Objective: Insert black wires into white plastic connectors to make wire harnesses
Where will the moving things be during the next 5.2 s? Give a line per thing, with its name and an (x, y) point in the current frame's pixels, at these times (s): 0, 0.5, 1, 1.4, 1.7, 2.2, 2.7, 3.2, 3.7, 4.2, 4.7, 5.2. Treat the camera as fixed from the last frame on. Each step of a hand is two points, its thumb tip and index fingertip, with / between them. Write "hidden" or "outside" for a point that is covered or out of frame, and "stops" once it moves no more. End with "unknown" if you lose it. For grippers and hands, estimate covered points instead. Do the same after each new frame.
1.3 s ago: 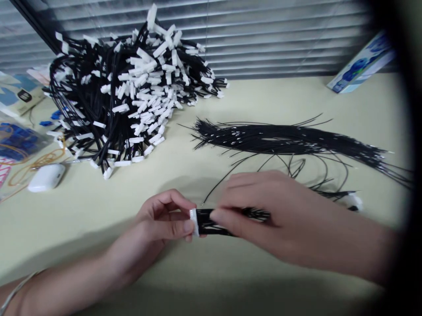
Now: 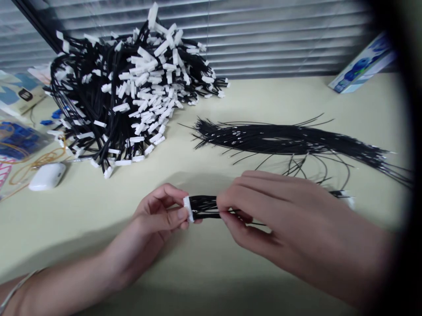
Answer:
black wire harness with white connectors: (206, 207) (206, 206) (205, 208) (205, 208) (204, 208) (200, 211) (199, 216) (202, 219) (202, 220) (206, 221) (202, 219) (202, 218)
thin black wire: (254, 223) (213, 208) (208, 213) (206, 212) (206, 212) (201, 217) (200, 221) (203, 225) (204, 226) (234, 219) (205, 223) (205, 224)
left hand: (189, 211)/(186, 202) (187, 210)/(185, 201) (190, 211)/(188, 203) (189, 212)/(187, 203) (189, 212)/(186, 203) (190, 215)/(187, 206) (194, 220)/(188, 209) stops
right hand: (231, 211)/(230, 228) (235, 211)/(228, 224) (223, 214)/(227, 226) (230, 212)/(225, 222) (229, 215)/(225, 223) (221, 222)/(215, 227) (219, 226)/(214, 232) (220, 229)/(215, 236) (221, 231)/(219, 237) (223, 220)/(226, 229) (226, 225)/(225, 240) (226, 224)/(226, 238)

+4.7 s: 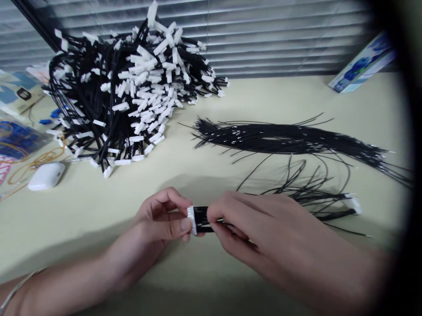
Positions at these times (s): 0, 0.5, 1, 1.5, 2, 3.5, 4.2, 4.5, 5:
black wire harness with white connectors: (202, 219) (202, 218) (200, 218) (201, 224) (251, 218) (204, 215) (202, 215) (200, 217) (201, 207)
thin black wire: (205, 222) (205, 223) (203, 224) (217, 228) hidden hidden hidden hidden hidden
thin black wire: (252, 172) (252, 172) (252, 172) (252, 172) hidden (207, 220) (205, 221) (202, 223) hidden
left hand: (195, 221)/(189, 209) (193, 223)/(188, 209) (194, 221)/(190, 209) (197, 228)/(190, 214) (195, 223)/(189, 210) (192, 219)/(187, 206) (191, 219)/(188, 206) (193, 219)/(188, 208) (173, 206)/(166, 192)
right hand: (226, 225)/(225, 239) (226, 224)/(226, 238) (220, 228)/(221, 239) (213, 226)/(216, 235) unknown

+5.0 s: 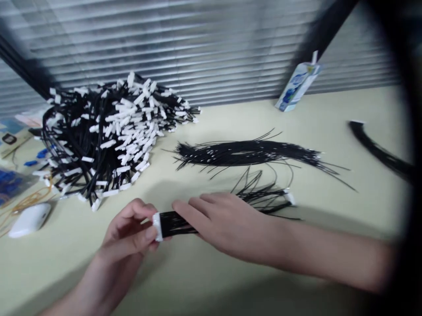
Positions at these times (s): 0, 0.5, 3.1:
left hand: (156, 225)/(150, 214) (144, 213)/(138, 200) unknown
right hand: (192, 221)/(178, 207) (238, 188)/(211, 180) (404, 183)/(351, 206)

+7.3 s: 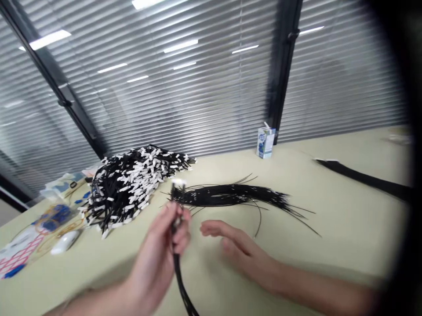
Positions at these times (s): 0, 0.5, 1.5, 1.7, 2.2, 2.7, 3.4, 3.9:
partly wired black harness with white connectors: (177, 268) (216, 279) (276, 284) (276, 279) (251, 278) (249, 262) (251, 278) (225, 274)
thin black wire: hidden hidden hidden hidden (215, 187) (211, 184) (227, 239) (221, 259)
left hand: (176, 205)/(181, 210) (209, 240)/(213, 244) (215, 235)/(221, 236) (218, 236)/(223, 238) (208, 227)/(213, 235) (202, 221)/(206, 225) (214, 250)/(214, 243) (211, 266)/(211, 256)
right hand: (219, 237)/(204, 229) (216, 225)/(217, 238) (225, 247)/(240, 253) (225, 231)/(237, 237) (215, 190)/(210, 189) (205, 181)/(206, 181) (223, 239)/(221, 243) (226, 260)/(223, 270)

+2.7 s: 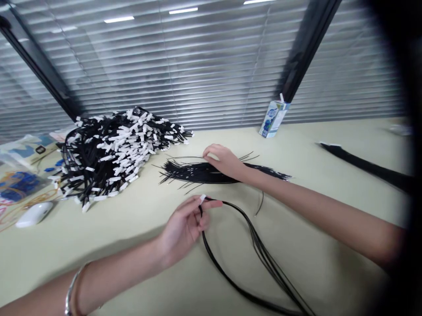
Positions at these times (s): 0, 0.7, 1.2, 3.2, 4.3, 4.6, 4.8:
partly wired black harness with white connectors: (256, 241) (256, 256) (228, 253) (267, 261) (235, 252) stops
thin black wire: (212, 158) (229, 217) (224, 238) (250, 213) (247, 202) stops
thin black wire: (262, 199) (262, 199) (262, 199) (258, 205) (228, 232) stops
left hand: (203, 198)/(207, 201) (215, 228)/(214, 220) (212, 244)/(212, 234) (211, 243)/(213, 233) (210, 239)/(212, 227) (211, 240)/(212, 228) (213, 246)/(214, 234)
right hand: (207, 154)/(206, 155) (225, 217)/(222, 220) (231, 239)/(226, 249) (262, 200)/(267, 206) (244, 238)/(235, 242) (243, 237)/(235, 241) (243, 239)/(237, 245)

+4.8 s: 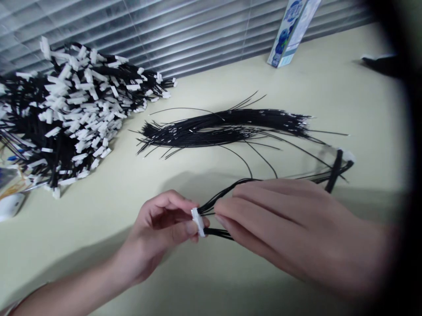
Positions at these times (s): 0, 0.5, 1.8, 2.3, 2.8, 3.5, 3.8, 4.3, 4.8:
partly wired black harness with white connectors: (223, 233) (267, 187) (285, 245) (283, 245) (244, 239) (223, 233) (223, 234) (224, 235) (224, 239)
thin black wire: (244, 162) (242, 170) (251, 183) (253, 181) (243, 161) (236, 166) stops
thin black wire: (211, 214) (267, 165) (277, 193) (294, 192) (291, 159) (276, 165) stops
thin black wire: hidden hidden (251, 98) hidden hidden (360, 191) (356, 192) (353, 193) (341, 194)
left hand: (196, 227)/(194, 212) (202, 232)/(199, 218) (202, 234)/(197, 224) (202, 234)/(197, 222) (192, 220)/(190, 212) (191, 222)/(189, 208) (191, 222)/(189, 207) (193, 223)/(190, 208) (192, 226)/(192, 209)
right hand: (235, 214)/(227, 221) (236, 230)/(222, 236) (260, 94)/(259, 100) unknown

